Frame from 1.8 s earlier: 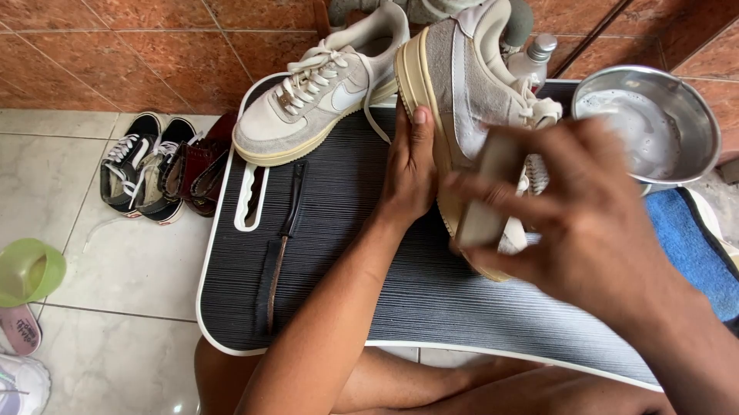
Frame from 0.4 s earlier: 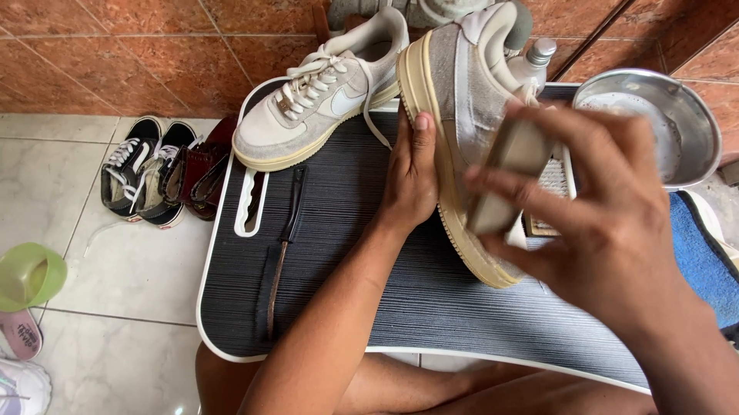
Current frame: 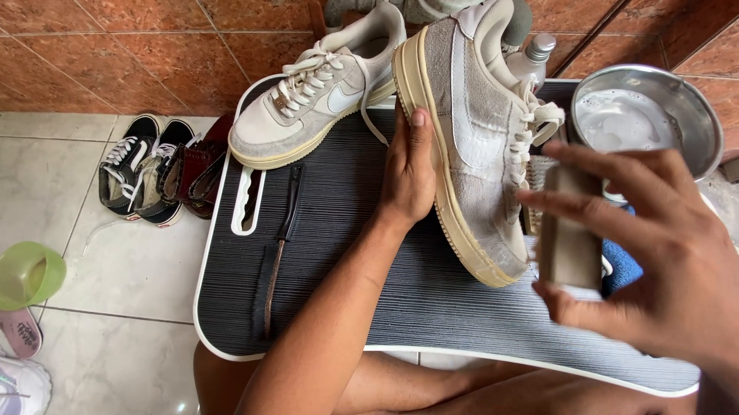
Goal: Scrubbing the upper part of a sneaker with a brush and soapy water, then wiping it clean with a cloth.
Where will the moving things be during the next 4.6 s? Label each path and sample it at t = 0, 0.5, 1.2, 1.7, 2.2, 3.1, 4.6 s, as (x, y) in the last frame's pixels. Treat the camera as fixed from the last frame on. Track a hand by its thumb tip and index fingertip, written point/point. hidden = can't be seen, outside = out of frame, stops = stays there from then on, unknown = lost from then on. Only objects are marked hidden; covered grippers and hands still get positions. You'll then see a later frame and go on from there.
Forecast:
white and grey Nike sneaker: (476, 141) (466, 133) (469, 134) (472, 137) (478, 131) (483, 133) (458, 156)
wooden block brush with tan bristles: (568, 226) (524, 247) (531, 239) (552, 202) (485, 281) (495, 207) (489, 278)
left hand: (418, 117)/(429, 87) (410, 105)/(412, 58) (411, 106)/(417, 58) (414, 104)/(418, 56) (421, 111)/(425, 63) (433, 113)/(437, 75) (402, 108)/(419, 87)
right hand: (538, 290)/(524, 201) (490, 292)/(468, 195) (493, 289)/(475, 209) (510, 272)/(553, 170) (473, 338)/(442, 270) (473, 257)/(464, 230) (504, 340)/(467, 305)

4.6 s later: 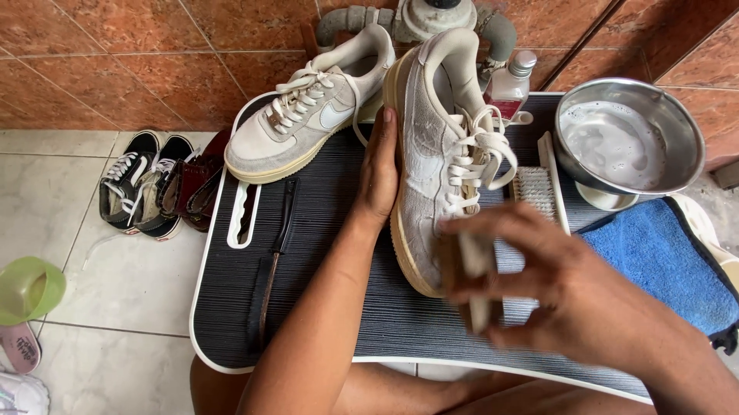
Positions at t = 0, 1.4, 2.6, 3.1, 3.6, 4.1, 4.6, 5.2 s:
white and grey Nike sneaker: (445, 161) (435, 169) (432, 171) (432, 173) (432, 177) (429, 179) (432, 176) (434, 174)
wooden block brush with tan bristles: (473, 277) (487, 241) (490, 257) (456, 276) (494, 227) (504, 239) (457, 275) (485, 205)
left hand: (389, 117)/(406, 97) (372, 120)/(396, 99) (365, 110)/(389, 80) (394, 117)/(395, 76) (399, 120)/(399, 78) (386, 121)/(397, 85) (397, 119)/(398, 80) (402, 117)/(403, 76)
right hand: (489, 336)/(452, 303) (459, 281)/(523, 212) (463, 298)/(515, 253) (441, 333)/(469, 272) (473, 258)/(517, 209) (472, 276)/(534, 229) (428, 309)/(464, 263) (444, 237)/(478, 187)

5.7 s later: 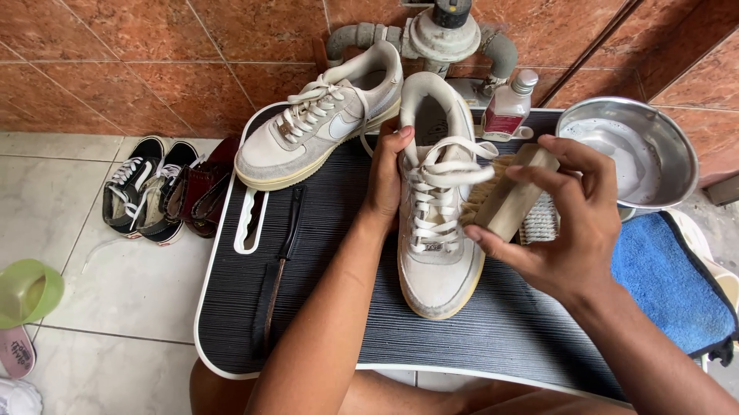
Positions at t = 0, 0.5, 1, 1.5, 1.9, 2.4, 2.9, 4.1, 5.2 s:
white and grey Nike sneaker: (441, 194) (428, 199) (426, 202) (434, 200) (433, 195) (424, 201) (426, 202) stops
wooden block brush with tan bristles: (508, 194) (490, 243) (461, 237) (506, 174) (507, 176) (453, 320) (503, 181) (624, 147) (682, 90)
left hand: (403, 136)/(419, 130) (386, 137)/(400, 148) (385, 145)/(410, 150) (387, 147)/(405, 162) (376, 172)/(389, 180) (363, 182)/(373, 185) (363, 198)/(370, 197) (398, 152)/(392, 145) (402, 155)/(392, 146)
right hand: (470, 223)/(518, 171) (453, 276)/(494, 214) (423, 274)/(451, 213) (455, 196)/(505, 152) (457, 201)/(509, 156) (419, 371)/(434, 311) (471, 225)/(508, 166) (596, 159)/(651, 139) (724, 60)/outside

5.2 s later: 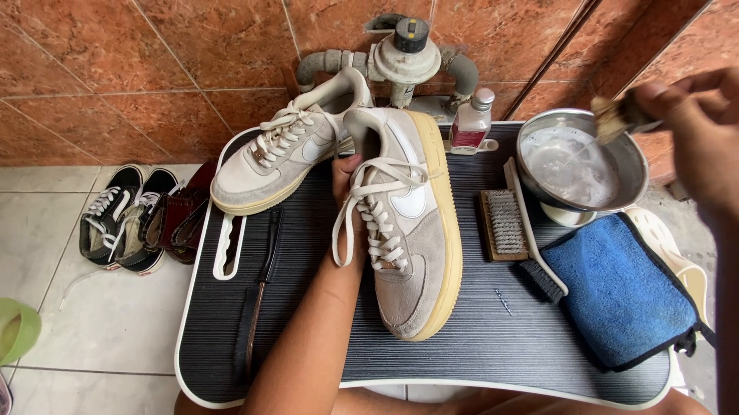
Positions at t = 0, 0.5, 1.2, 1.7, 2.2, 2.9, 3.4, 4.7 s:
wooden block brush with tan bristles: (624, 115) (602, 149) (617, 148) (611, 154) (474, 269) (458, 269) (453, 232) (449, 318)
left hand: (379, 179)/(370, 171) (378, 171)/(372, 165) (377, 177)/(369, 169) (379, 186)/(368, 179) (390, 183)/(375, 175) (382, 182)/(371, 177) (375, 182)/(369, 179) (364, 175)/(372, 184)
right hand: (656, 90)/(678, 90) (613, 134)/(643, 129) (599, 150)/(679, 118) (603, 154)/(683, 120) (483, 333)/(490, 277) (472, 316)/(468, 262) (423, 269)/(458, 209) (454, 376)/(441, 307)

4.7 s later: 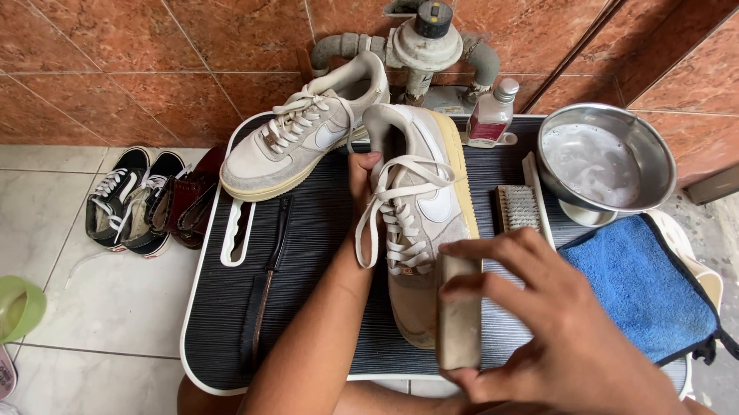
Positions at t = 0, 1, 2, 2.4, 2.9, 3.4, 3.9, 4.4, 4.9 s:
white and grey Nike sneaker: (423, 221) (418, 226) (408, 202) (427, 195) (417, 167) (429, 166) (412, 139) (408, 125) (398, 123)
wooden block brush with tan bristles: (458, 311) (467, 352) (482, 285) (476, 264) (467, 277) (494, 260) (472, 265) (487, 248) (434, 279)
left hand: (369, 164)/(377, 174) (391, 181)/(368, 171) (355, 147)/(379, 135) (426, 186)/(420, 124) (403, 172)/(394, 124) (388, 160)/(423, 150) (358, 146)/(383, 136) (377, 136)/(441, 128) (371, 149)/(433, 134)
right hand: (462, 371)/(451, 300) (459, 414)/(485, 349) (451, 320)/(484, 263) (440, 290)/(481, 245) (427, 301)/(469, 261) (458, 279)/(508, 242) (440, 289)/(497, 246) (445, 267)/(509, 235) (391, 304)/(429, 269)

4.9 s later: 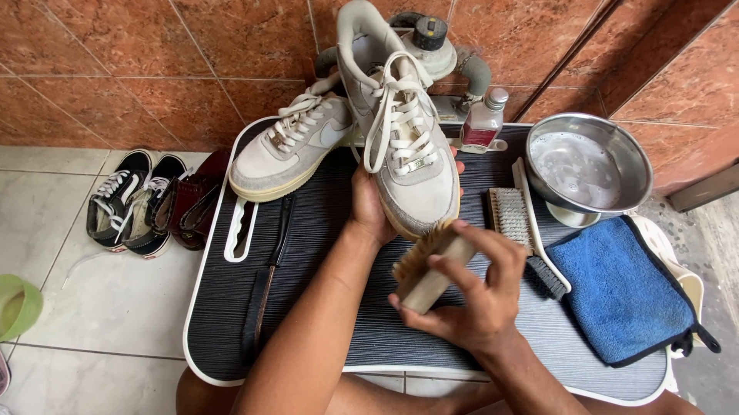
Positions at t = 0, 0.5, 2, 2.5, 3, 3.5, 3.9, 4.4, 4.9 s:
white and grey Nike sneaker: (402, 124) (406, 129) (404, 133) (404, 133) (407, 135) (401, 132) (409, 132) (424, 137) (418, 132)
wooden block brush with tan bristles: (434, 267) (481, 223) (493, 225) (431, 277) (469, 241) (420, 227) (419, 245) (481, 192) (452, 201)
left hand: (377, 148)/(435, 136) (383, 150)/(434, 131) (381, 151)/(434, 135) (379, 150)/(434, 140) (383, 151)/(405, 127) (376, 152)/(399, 129) (389, 159)/(406, 131) (394, 156)/(421, 135) (385, 158)/(403, 135)
right hand: (393, 291)/(430, 257) (440, 240)/(492, 210) (450, 243)/(505, 225) (403, 305)/(431, 282) (426, 260)/(467, 235) (387, 265)/(419, 214) (390, 298)/(406, 244) (433, 214)/(479, 182) (408, 216)/(456, 193)

